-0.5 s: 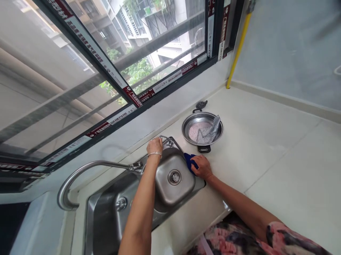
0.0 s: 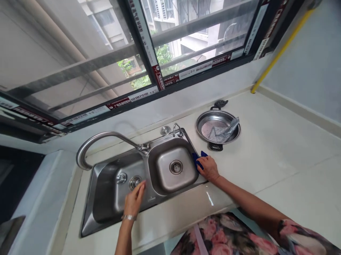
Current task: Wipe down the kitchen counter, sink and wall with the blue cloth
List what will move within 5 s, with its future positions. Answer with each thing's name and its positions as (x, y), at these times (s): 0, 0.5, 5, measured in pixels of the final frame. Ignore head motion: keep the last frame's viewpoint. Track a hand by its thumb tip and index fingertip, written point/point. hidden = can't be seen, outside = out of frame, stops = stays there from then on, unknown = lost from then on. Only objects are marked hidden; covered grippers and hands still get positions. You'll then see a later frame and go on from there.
blue cloth: (199, 160) (178, 170) (129, 244)
round metal drain strainer: (166, 130) (166, 130) (178, 168)
left hand: (145, 185)/(147, 181) (166, 172)/(168, 170) (128, 245)/(125, 254)
right hand: (198, 164)/(196, 161) (179, 159)/(179, 164) (178, 170)/(177, 168)

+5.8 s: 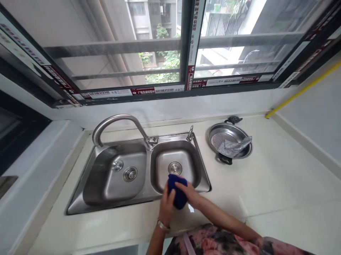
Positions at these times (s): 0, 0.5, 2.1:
blue cloth: (178, 191) (185, 161) (258, 184)
left hand: (172, 189)/(168, 180) (131, 220)/(117, 214) (187, 175)/(186, 172)
right hand: (176, 184)/(173, 178) (186, 165)/(187, 155) (253, 191)/(259, 184)

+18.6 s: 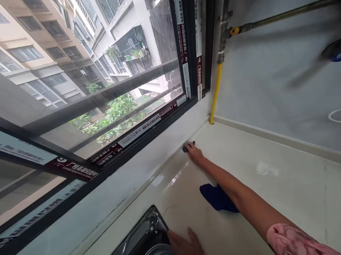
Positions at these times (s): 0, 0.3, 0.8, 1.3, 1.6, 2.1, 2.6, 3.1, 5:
blue cloth: (217, 198) (217, 198) (204, 171) (184, 151) (154, 186) (182, 177) (131, 213) (151, 187) (156, 186)
dark steel wool scrubber: (187, 147) (204, 141) (210, 141) stops
right hand: (192, 151)/(186, 145) (206, 149)/(204, 139) (210, 180)/(204, 170) (181, 158)/(183, 152) (155, 198)/(152, 191) (193, 183)/(186, 178) (142, 217)/(134, 216) (161, 190)/(155, 187) (164, 193)/(160, 184)

